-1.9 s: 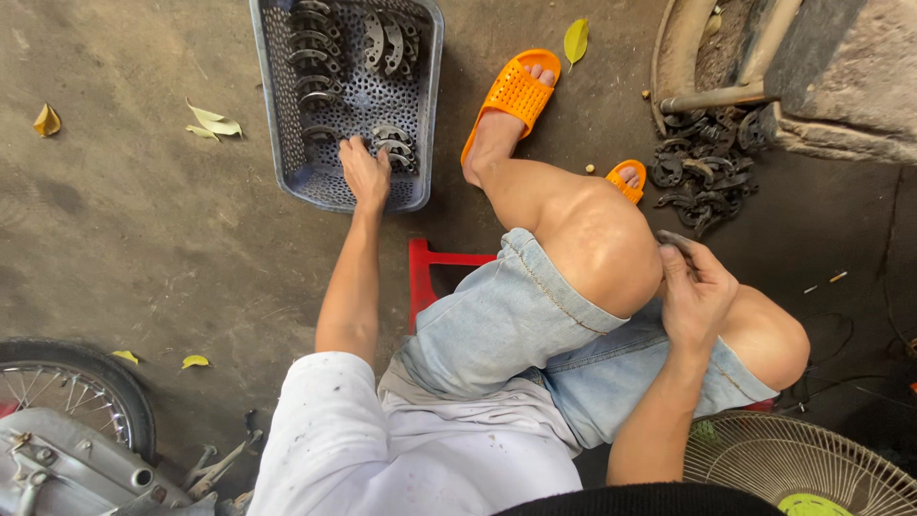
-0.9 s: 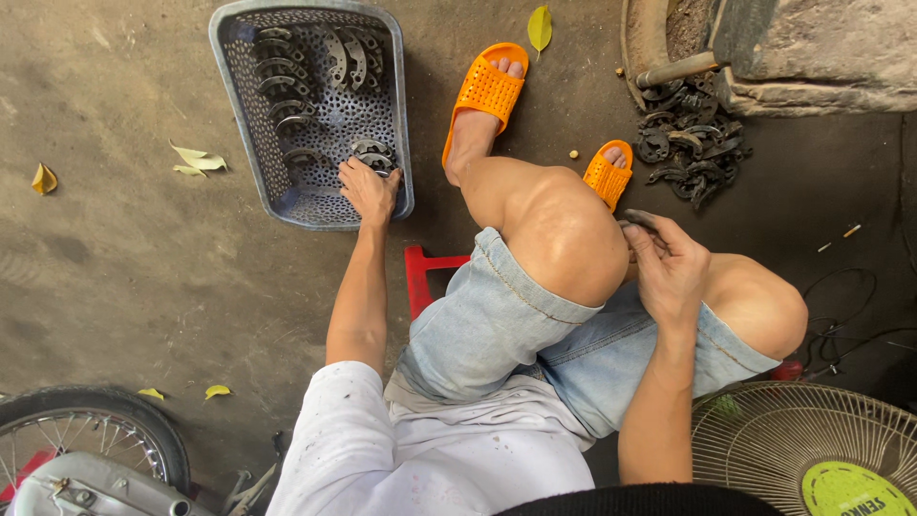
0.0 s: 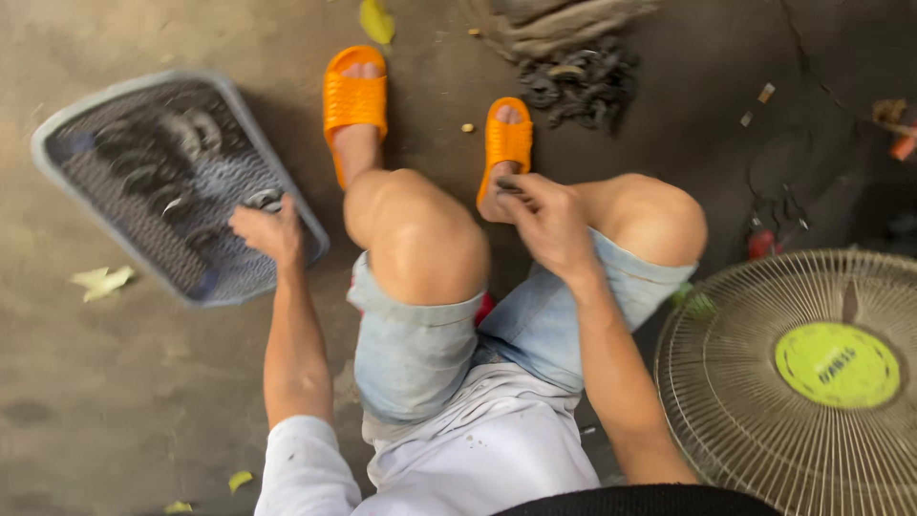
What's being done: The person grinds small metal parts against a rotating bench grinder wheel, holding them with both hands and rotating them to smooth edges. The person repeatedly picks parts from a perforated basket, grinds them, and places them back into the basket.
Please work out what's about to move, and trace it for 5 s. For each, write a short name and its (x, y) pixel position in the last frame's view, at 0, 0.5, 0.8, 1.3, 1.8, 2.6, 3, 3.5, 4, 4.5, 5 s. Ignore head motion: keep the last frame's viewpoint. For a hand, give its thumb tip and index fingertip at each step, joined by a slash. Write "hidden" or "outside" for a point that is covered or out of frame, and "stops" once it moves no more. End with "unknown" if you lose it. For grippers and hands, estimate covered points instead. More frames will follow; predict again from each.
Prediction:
curved metal brake shoe: (509, 186) (682, 192) (784, 178) (589, 163) (593, 135) (631, 101) outside outside outside outside outside
left hand: (285, 201)/(238, 206) (287, 203)/(236, 214) (282, 176)/(284, 197) (804, 174)/(822, 122) (748, 154)/(753, 101) (727, 141)/(733, 90) (859, 104)/(895, 35) outside outside outside outside
right hand: (499, 193)/(498, 184) (680, 192)/(676, 184) (778, 180)/(780, 174) (587, 157)/(581, 159) (595, 128)/(593, 131) (629, 101)/(630, 100) outside outside outside outside outside

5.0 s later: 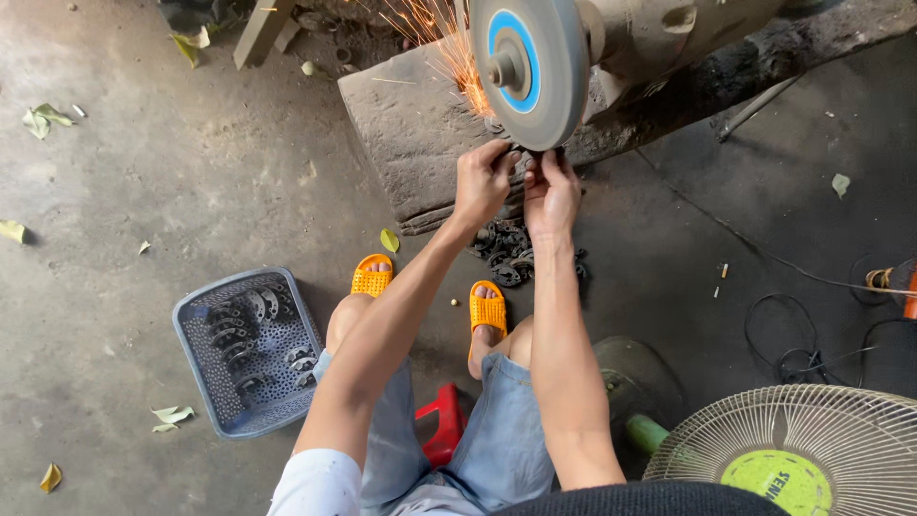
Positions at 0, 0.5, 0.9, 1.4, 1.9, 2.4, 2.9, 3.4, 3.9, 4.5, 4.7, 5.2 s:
curved metal brake shoe: (524, 152) (531, 151) (491, 144) (513, 151) (514, 149) (517, 149) (494, 152) (500, 143) (506, 145) (505, 142) (483, 136) (504, 148)
left hand: (517, 151)/(516, 157) (518, 152)/(523, 153) (472, 162)/(476, 159) (500, 160)/(504, 157) (504, 155)/(508, 153) (508, 152)/(511, 154) (475, 171)/(475, 171) (482, 162)/(483, 171) (496, 155)/(491, 164) (494, 150)/(491, 158) (457, 148)/(460, 156) (493, 160)/(495, 162)
right hand: (548, 149)/(549, 149) (554, 147)/(553, 142) (501, 145)/(502, 144) (532, 146)/(531, 145) (533, 144)/(532, 141) (537, 143)/(534, 142) (501, 151)/(499, 149) (512, 144)/(507, 144) (526, 148)/(522, 146) (527, 146)/(522, 144) (493, 142)/(489, 140) (525, 144)/(521, 142)

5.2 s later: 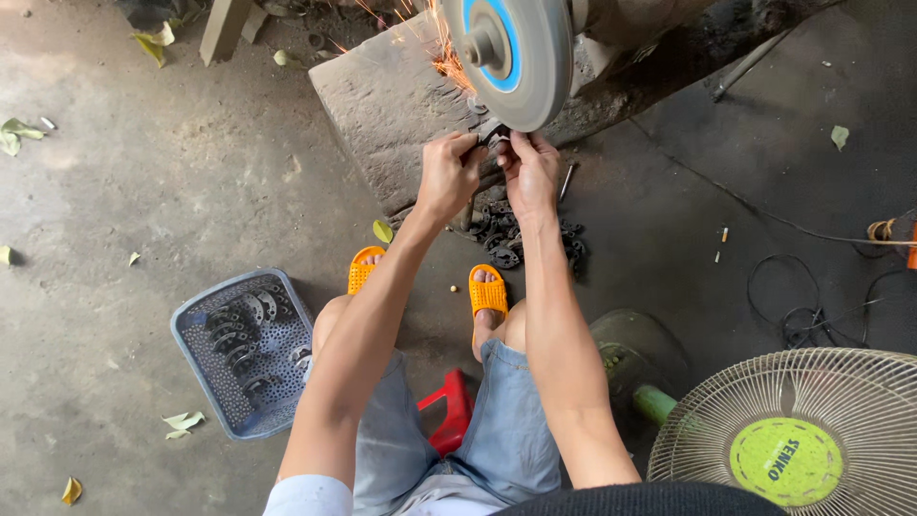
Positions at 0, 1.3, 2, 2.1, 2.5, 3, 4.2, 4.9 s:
curved metal brake shoe: (491, 132) (473, 124) (477, 124) (480, 125) (486, 125) (480, 123) (464, 132) (479, 124)
left hand: (481, 146)/(483, 148) (455, 147)/(456, 157) (459, 147)/(462, 156) (463, 147)/(466, 157) (476, 141)/(476, 149) (461, 145)/(457, 156) (443, 153)/(444, 145) (464, 144)/(468, 144)
right hand: (513, 127)/(510, 125) (484, 124)/(480, 125) (489, 123)/(484, 126) (494, 124)/(488, 127) (507, 123)/(500, 125) (493, 126)/(486, 127) (476, 134)/(472, 135) (496, 124)/(490, 126)

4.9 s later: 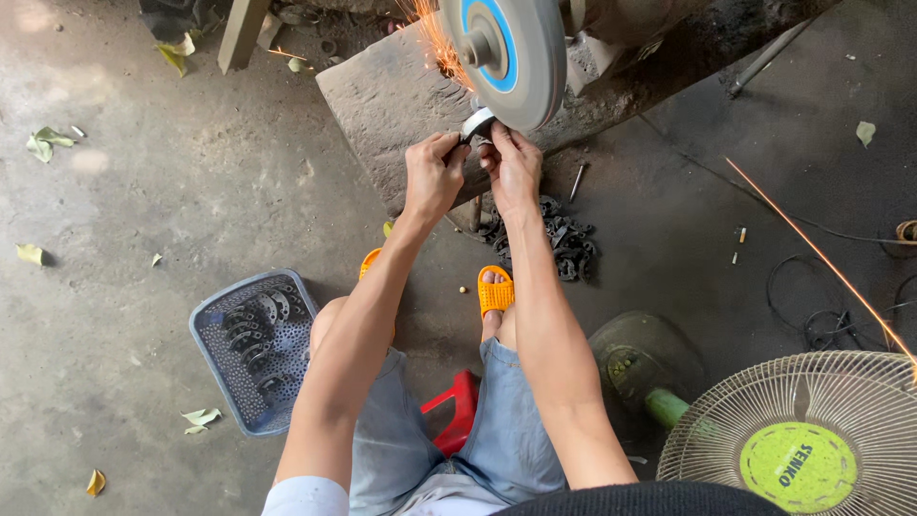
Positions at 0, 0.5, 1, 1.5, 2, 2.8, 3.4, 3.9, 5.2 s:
curved metal brake shoe: (477, 123) (478, 122) (454, 120) (514, 137) (516, 136) (522, 134) (489, 137) (514, 136) (502, 136)
left hand: (462, 143)/(467, 144) (457, 144)/(460, 146) (430, 139)/(433, 146) (502, 141)/(503, 146) (504, 136)/(505, 136) (510, 131)/(513, 132) (466, 154)/(465, 149) (501, 135)/(505, 132) (493, 149)/(499, 154)
right hand: (495, 123)/(489, 126) (490, 125)/(483, 127) (466, 124)/(460, 124) (541, 128)/(535, 129) (539, 122)/(532, 121) (546, 118)/(538, 119) (499, 138)/(497, 136) (536, 123)/(532, 124) (521, 125)/(519, 120)

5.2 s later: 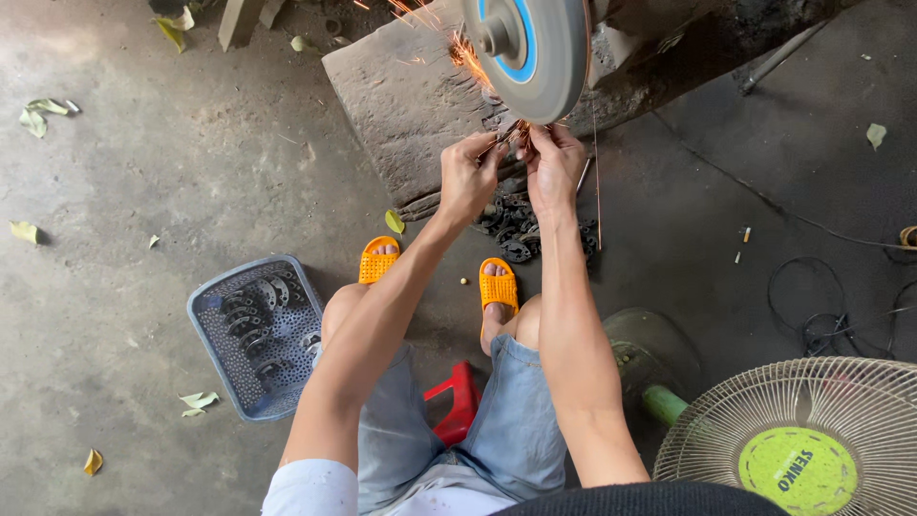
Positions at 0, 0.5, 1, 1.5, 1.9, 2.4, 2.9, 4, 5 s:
curved metal brake shoe: (512, 130) (513, 131) (506, 126) (501, 124) (498, 115) (503, 116) (469, 115) (472, 130) (543, 138)
left hand: (502, 145)/(508, 150) (500, 140)/(503, 143) (497, 141)/(499, 138) (477, 135)/(481, 138) (484, 123)/(487, 123) (493, 120)/(491, 127) (443, 129)/(444, 129) (451, 147)/(449, 146) (519, 131)/(524, 144)
right hand: (531, 120)/(529, 115) (533, 117)/(528, 118) (528, 116)/(526, 118) (513, 127)/(506, 128) (518, 119)/(512, 120) (525, 120)/(520, 120) (478, 121)/(475, 119) (481, 130)/(476, 132) (557, 143)/(545, 152)

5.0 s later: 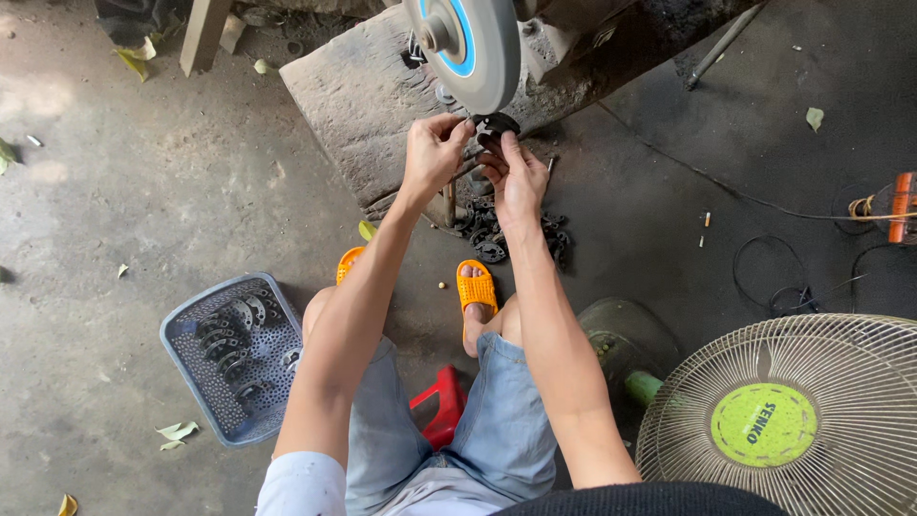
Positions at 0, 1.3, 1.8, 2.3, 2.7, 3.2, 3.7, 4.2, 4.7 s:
curved metal brake shoe: (493, 128) (468, 127) (470, 119) (448, 131) (421, 216) (414, 341) (419, 348) (451, 254) (458, 121)
left hand: (470, 123)/(476, 135) (443, 135)/(446, 132) (445, 128)/(453, 124) (428, 152)/(428, 145) (419, 257)/(416, 252) (420, 385)/(418, 370) (433, 404)/(430, 390) (427, 288)/(431, 273) (436, 139)/(435, 156)
right hand: (507, 131)/(497, 141) (482, 128)/(475, 128) (482, 120)/(480, 118) (462, 130)/(458, 130) (425, 201)/(418, 204) (418, 315)/(414, 310) (423, 322)/(418, 329) (461, 260)/(460, 256) (468, 125)/(465, 122)

